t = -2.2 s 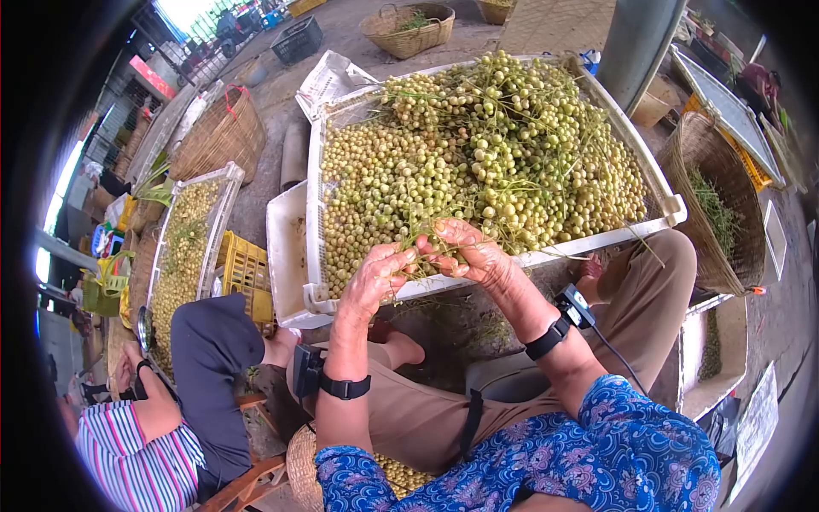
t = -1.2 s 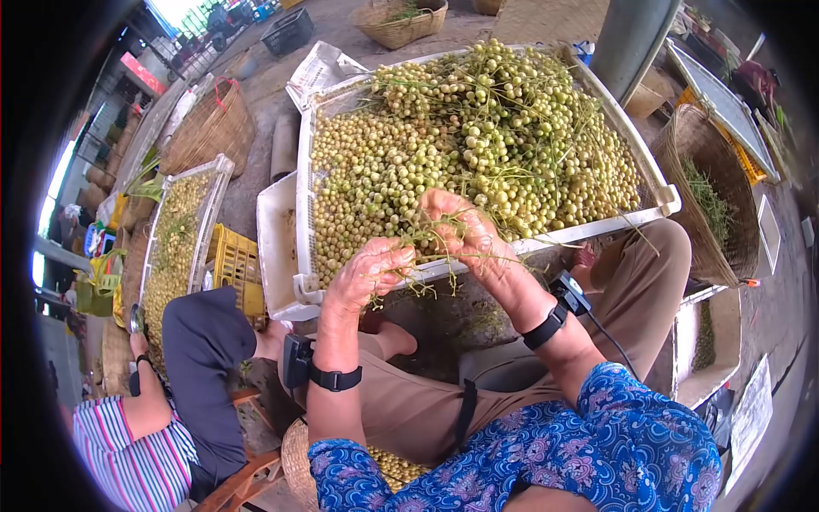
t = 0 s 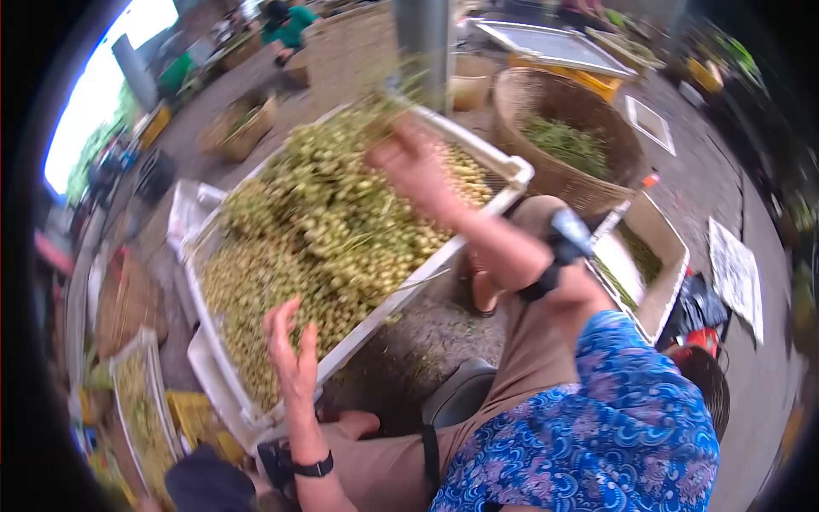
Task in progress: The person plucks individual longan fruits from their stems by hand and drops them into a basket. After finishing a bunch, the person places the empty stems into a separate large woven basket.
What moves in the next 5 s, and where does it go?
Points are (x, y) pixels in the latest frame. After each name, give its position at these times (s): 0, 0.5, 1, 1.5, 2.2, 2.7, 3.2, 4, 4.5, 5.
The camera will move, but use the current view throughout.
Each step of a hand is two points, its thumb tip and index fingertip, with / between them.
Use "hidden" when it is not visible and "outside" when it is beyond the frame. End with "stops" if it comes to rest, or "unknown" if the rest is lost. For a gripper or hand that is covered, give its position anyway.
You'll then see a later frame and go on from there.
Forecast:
longan bunch with fruit: hidden (334, 263) (326, 230) (257, 237) (255, 289) (264, 293) (253, 315) (239, 328) (246, 338) (245, 309)
left hand: (311, 326)/(297, 303) (311, 320)/(304, 308) (361, 291)/(356, 269) (235, 247)/(235, 240) (249, 313)/(252, 315) (285, 310)/(290, 305) (263, 326)/(275, 326) (249, 342)/(253, 333) (232, 336)/(260, 331) (256, 340)/(266, 326)
right hand: (372, 142)/(370, 128) (508, 133)/(506, 117) (374, 240)/(356, 232) (291, 196)/(296, 191) (286, 253)/(284, 253) (288, 283)/(283, 266) (279, 351)/(273, 341) (277, 302)/(278, 304) (268, 334)/(263, 329) (288, 257)/(282, 251)

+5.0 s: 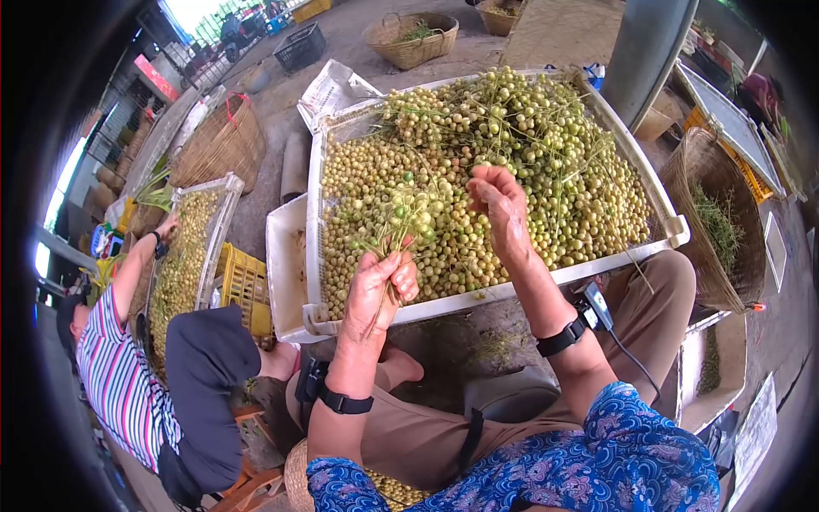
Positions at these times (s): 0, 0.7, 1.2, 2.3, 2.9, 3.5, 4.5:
longan bunch with fruit: (407, 218) (376, 211) (397, 229) (417, 217) (420, 219) (415, 228) (426, 244)
left hand: (396, 255)/(413, 245) (373, 241)/(390, 231) (378, 248)/(400, 254) (408, 245)/(422, 254) (418, 250)/(418, 270) (431, 259)/(432, 259) (433, 273)/(431, 255)
right hand: (469, 189)/(463, 179) (490, 150)/(469, 158) (392, 313)/(384, 301) (432, 243)/(433, 228) (475, 201)/(475, 210) (463, 226)/(458, 228) (442, 257)/(434, 250)

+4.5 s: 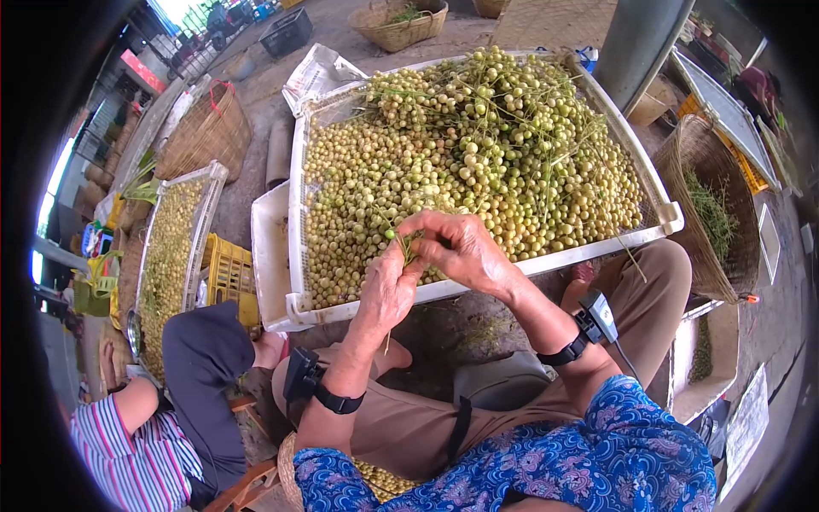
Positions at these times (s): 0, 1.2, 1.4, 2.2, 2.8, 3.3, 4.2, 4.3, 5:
longan bunch with fruit: (407, 230) (415, 228) (417, 214) (438, 216) (445, 221) (464, 230) (435, 224) (436, 220) (394, 207)
left hand: (415, 260)/(413, 242) (410, 255)/(405, 245) (407, 246)/(410, 245) (421, 247)/(429, 248) (439, 256)/(440, 257) (435, 250)/(433, 252) (402, 240)/(395, 224) (395, 234)/(388, 223) (355, 222)/(363, 234)
right hand: (423, 244)/(414, 236) (462, 203)/(452, 227) (509, 185)/(492, 195) (457, 220)/(455, 210) (464, 219)/(461, 216) (504, 188)/(501, 211) (725, 318)/(723, 317) (730, 289)/(727, 286) (453, 181)/(431, 185)

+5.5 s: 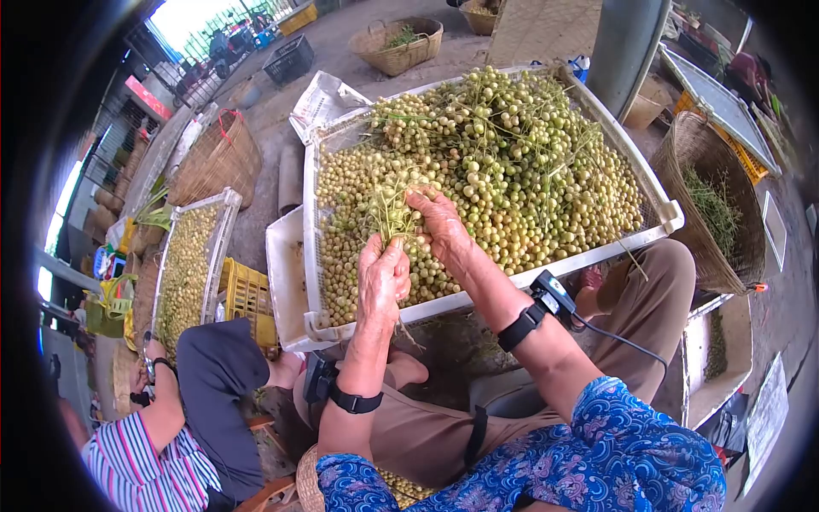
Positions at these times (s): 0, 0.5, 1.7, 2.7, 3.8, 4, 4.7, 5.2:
longan bunch with fruit: (399, 211) (405, 209) (389, 214) (403, 227) (399, 231) (405, 238) (374, 236) (387, 238)
left hand: (399, 241)/(397, 245) (394, 235)/(398, 242) (350, 243)/(357, 247) (385, 249)/(384, 255) (375, 253)/(373, 259) (374, 257)/(374, 263) (337, 256)/(339, 258) (349, 263)/(350, 261)
right hand: (408, 195)/(411, 190) (416, 180)/(416, 175) (427, 168)/(412, 173) (420, 186)/(423, 192) (435, 180)/(437, 181) (434, 174)/(437, 172) (454, 176)/(452, 171) (469, 183)/(460, 193)

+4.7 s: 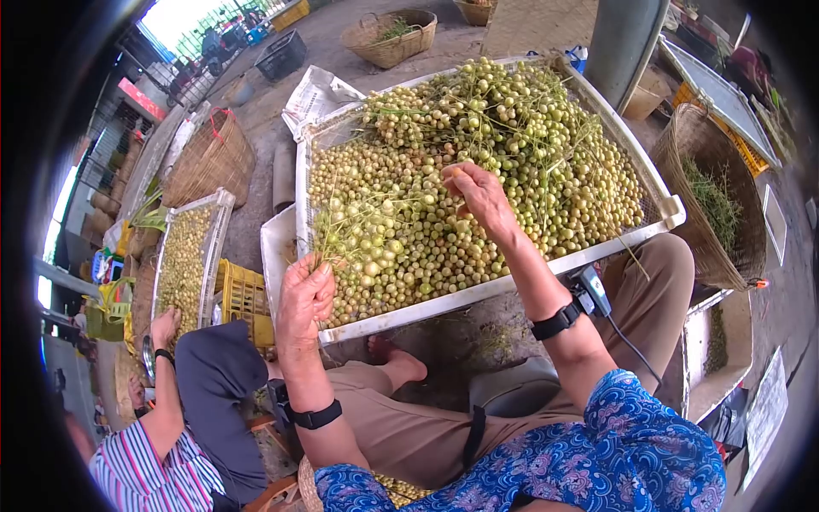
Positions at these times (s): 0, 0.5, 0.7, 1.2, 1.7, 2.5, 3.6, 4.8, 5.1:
longan bunch with fruit: (365, 239) (378, 241) (385, 235) (398, 241) (390, 242) (398, 251) (415, 260) (407, 259) (400, 261)
left hand: (327, 262)/(329, 263) (340, 268)/(341, 267) (341, 268)/(342, 268) (353, 269)/(355, 267) (342, 270)/(345, 270) (361, 270)/(352, 278) (377, 283)/(370, 282) (363, 282)/(352, 284) (362, 279)/(355, 281)
right hand: (447, 174)/(445, 168) (463, 181)/(454, 192) (452, 184)/(441, 196) (446, 181)/(448, 180) (440, 193)/(427, 201) (427, 215)/(415, 214) (424, 186)/(418, 201) (430, 206)/(410, 218) (421, 202)/(419, 204)

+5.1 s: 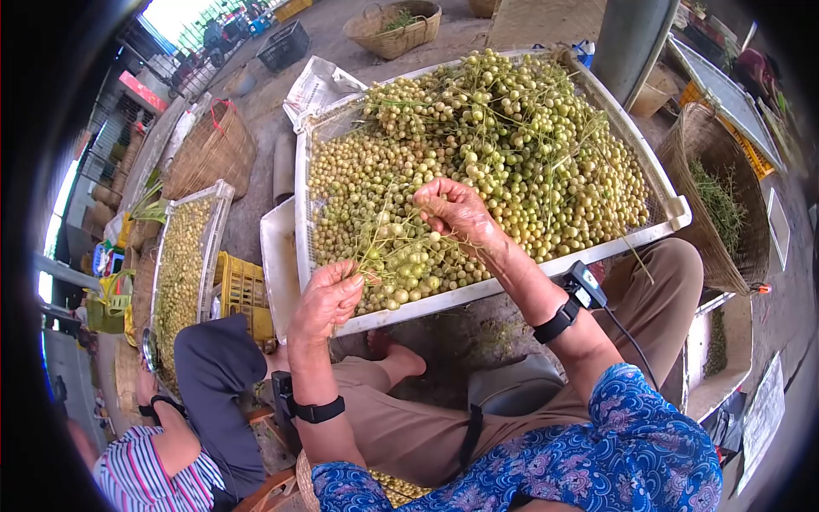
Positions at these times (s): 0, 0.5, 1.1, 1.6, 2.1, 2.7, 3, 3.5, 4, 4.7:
longan bunch with fruit: (399, 259) (387, 249) (378, 235) (392, 227) (406, 218) (397, 219) (394, 222) (401, 223) (399, 228) (402, 237)
left hand: (360, 277)/(353, 279) (347, 270)/(334, 275) (332, 252)/(334, 259) (357, 235)/(360, 248) (362, 225)/(356, 245) (355, 226)/(352, 243) (358, 228)/(354, 243) (365, 227)/(359, 242) (363, 226)/(358, 240) (368, 242)/(365, 258)
right hand: (422, 198)/(419, 200) (435, 210)/(415, 218) (412, 140)/(413, 133) (375, 177)/(354, 170) (394, 184)/(382, 176) (415, 159)/(405, 165) (404, 190)/(396, 182) (407, 180)/(393, 183) (400, 188)/(394, 191) (428, 205)/(426, 212)

